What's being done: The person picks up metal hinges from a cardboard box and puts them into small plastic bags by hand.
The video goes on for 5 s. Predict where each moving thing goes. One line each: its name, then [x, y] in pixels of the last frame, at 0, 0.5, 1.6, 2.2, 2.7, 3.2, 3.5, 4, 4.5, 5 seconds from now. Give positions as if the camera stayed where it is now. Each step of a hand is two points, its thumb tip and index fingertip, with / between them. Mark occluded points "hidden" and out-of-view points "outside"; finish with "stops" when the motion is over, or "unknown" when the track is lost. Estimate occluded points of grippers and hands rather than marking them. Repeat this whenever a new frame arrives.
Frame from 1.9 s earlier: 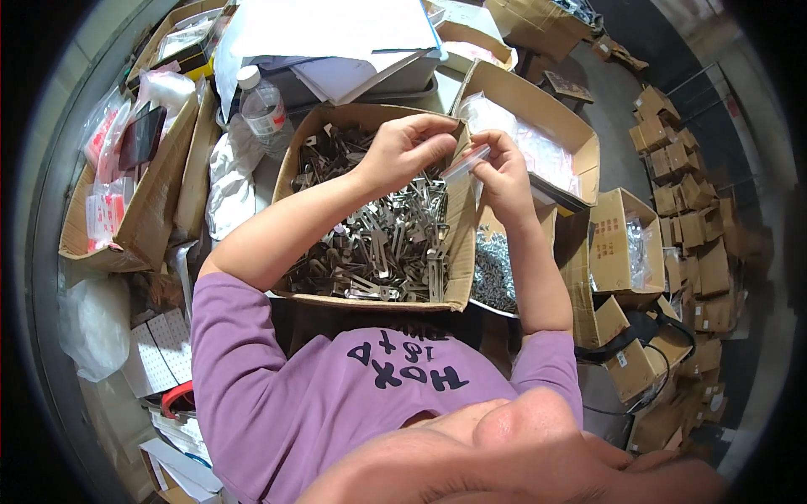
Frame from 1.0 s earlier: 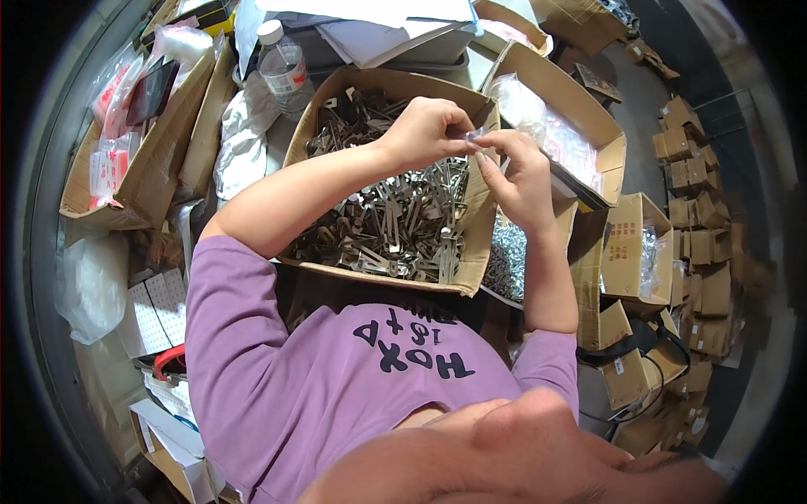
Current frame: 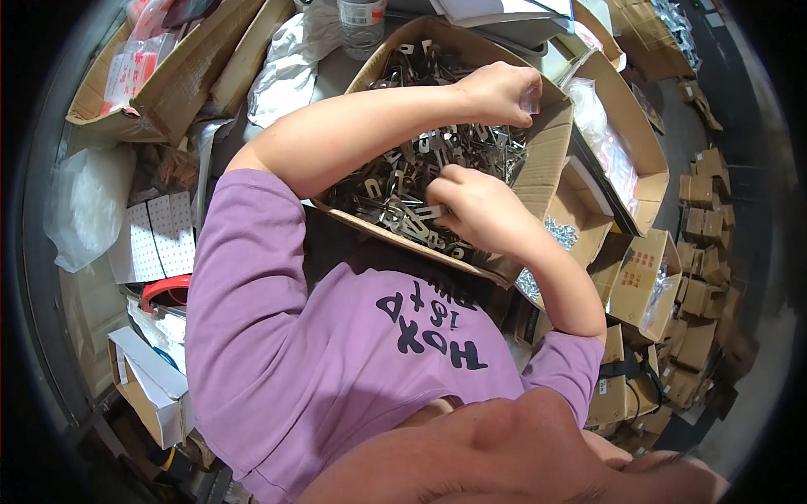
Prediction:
small clear zip bag: [532, 97] [533, 94] [528, 102] [528, 101] [531, 136] [535, 136] [531, 149] [533, 148] [535, 139] [536, 132]
slotted metal hinges: [429, 212] [452, 205] [445, 205] [480, 227] [536, 137] hidden hidden hidden hidden hidden
left hand: [528, 120]/[533, 96] [531, 120]/[536, 94] [528, 128]/[534, 100] [527, 128]/[532, 100] [540, 176]/[554, 153] [541, 172]/[552, 147] [534, 183]/[547, 159] [534, 183]/[548, 159] [541, 174]/[553, 148] [543, 167]/[553, 142]
right hand: [447, 217]/[444, 201] [473, 233]/[472, 220] [468, 232]/[464, 224] [492, 217]/[489, 210] [554, 151]/[555, 139] [541, 211]/[541, 207] [545, 205]/[548, 199] [574, 122]/[573, 114] [560, 100]/[563, 98] [572, 98]/[577, 93]

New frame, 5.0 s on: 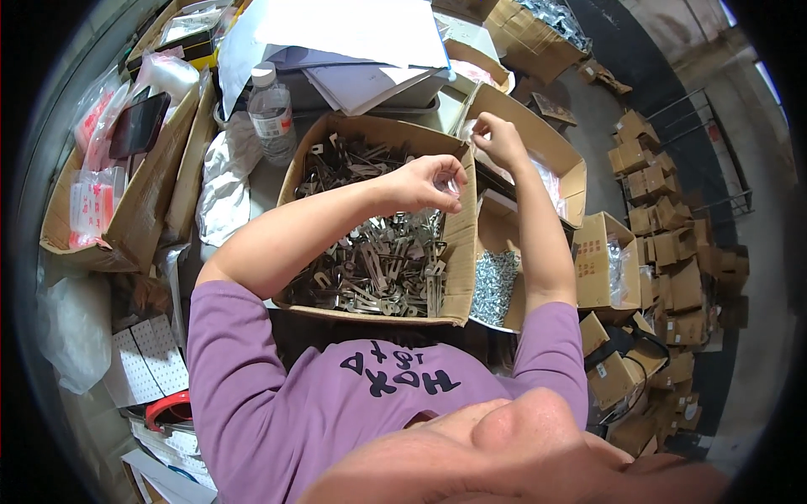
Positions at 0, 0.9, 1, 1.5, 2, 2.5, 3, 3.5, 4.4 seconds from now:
small clear zip bag: [446, 184] [459, 193] [456, 197] [462, 188] [634, 232] hidden hidden hidden hidden
small clear zip bag: hidden hidden hidden hidden hidden hidden [483, 186] [446, 154] [453, 166]
left hand: [461, 212]/[464, 187] [457, 189]/[459, 179] [454, 183]/[454, 181] [454, 169]/[453, 171] [459, 182]/[459, 174] [451, 189]/[449, 176] [469, 210]/[472, 183] [441, 133]/[445, 134] [452, 177]/[462, 152]
right hand: [474, 137]/[477, 130] [468, 195]/[472, 188] [468, 195]/[471, 189] [480, 195]/[485, 196] [643, 217]/[638, 225] [529, 185]/[530, 178] [508, 167]/[519, 167] [492, 180]/[500, 179] [456, 205]/[456, 182]

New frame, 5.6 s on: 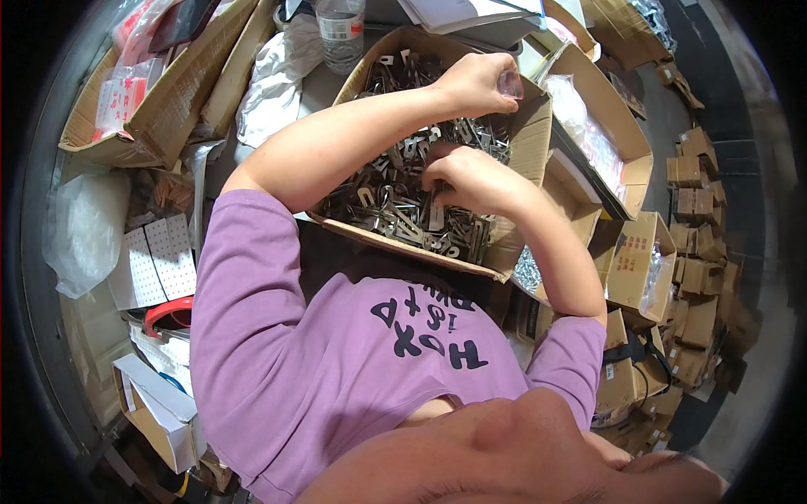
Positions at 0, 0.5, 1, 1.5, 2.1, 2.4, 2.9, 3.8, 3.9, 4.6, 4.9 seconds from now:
small clear zip bag: [509, 84] [510, 89] [507, 101] [514, 131] [511, 148] [514, 143] [515, 146] [517, 151] [516, 147] [518, 134] [517, 139]
slotted metal hinges: [438, 208] [455, 205] [499, 191] [537, 136] [523, 153] hidden hidden hidden hidden hidden hidden
left hand: [513, 105]/[510, 82] [512, 112]/[511, 90] [511, 128]/[511, 103] [524, 167]/[523, 142] [512, 170]/[519, 145] [519, 175]/[525, 154] [519, 176]/[525, 155] [519, 182]/[526, 160] [519, 180]/[527, 158] [525, 167]/[528, 144] [521, 165]/[533, 146]
right hand: [444, 203]/[435, 185] [478, 200]/[472, 192] [519, 175]/[517, 166] [558, 151]/[560, 141] [537, 156]/[541, 145] [557, 170]/[555, 163] [528, 206]/[529, 202] [543, 102]/[534, 94] [541, 102]/[533, 98] [557, 111]/[554, 94] [528, 161]/[529, 151]

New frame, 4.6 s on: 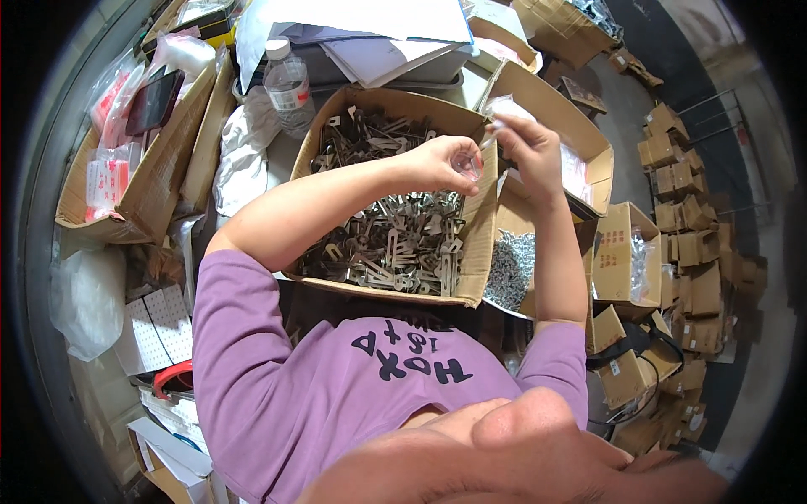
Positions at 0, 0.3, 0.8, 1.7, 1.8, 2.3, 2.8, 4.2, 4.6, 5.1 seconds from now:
small clear zip bag: [467, 164] [466, 169] [464, 174] [655, 226] hidden hidden hidden hidden hidden hidden
small clear zip bag: hidden hidden hidden hidden hidden hidden [553, 141] [468, 150] [452, 123] [441, 101]
left hand: [478, 194]/[479, 171] [474, 193]/[483, 172] [471, 158]/[469, 157] [476, 153]/[475, 139] [474, 153]/[473, 139] [469, 158]/[466, 145] [476, 168]/[475, 145] [469, 167]/[478, 144] [455, 135]/[455, 115] [450, 121]/[446, 91]
right hand: [499, 132]/[494, 116] [481, 188]/[479, 178] [481, 171]/[483, 162] [662, 210]/[661, 212] [620, 186]/[622, 182] [565, 176]/[566, 170] [555, 131]/[557, 135] [474, 181]/[477, 161] [452, 195]/[451, 174] [423, 231]/[424, 226]

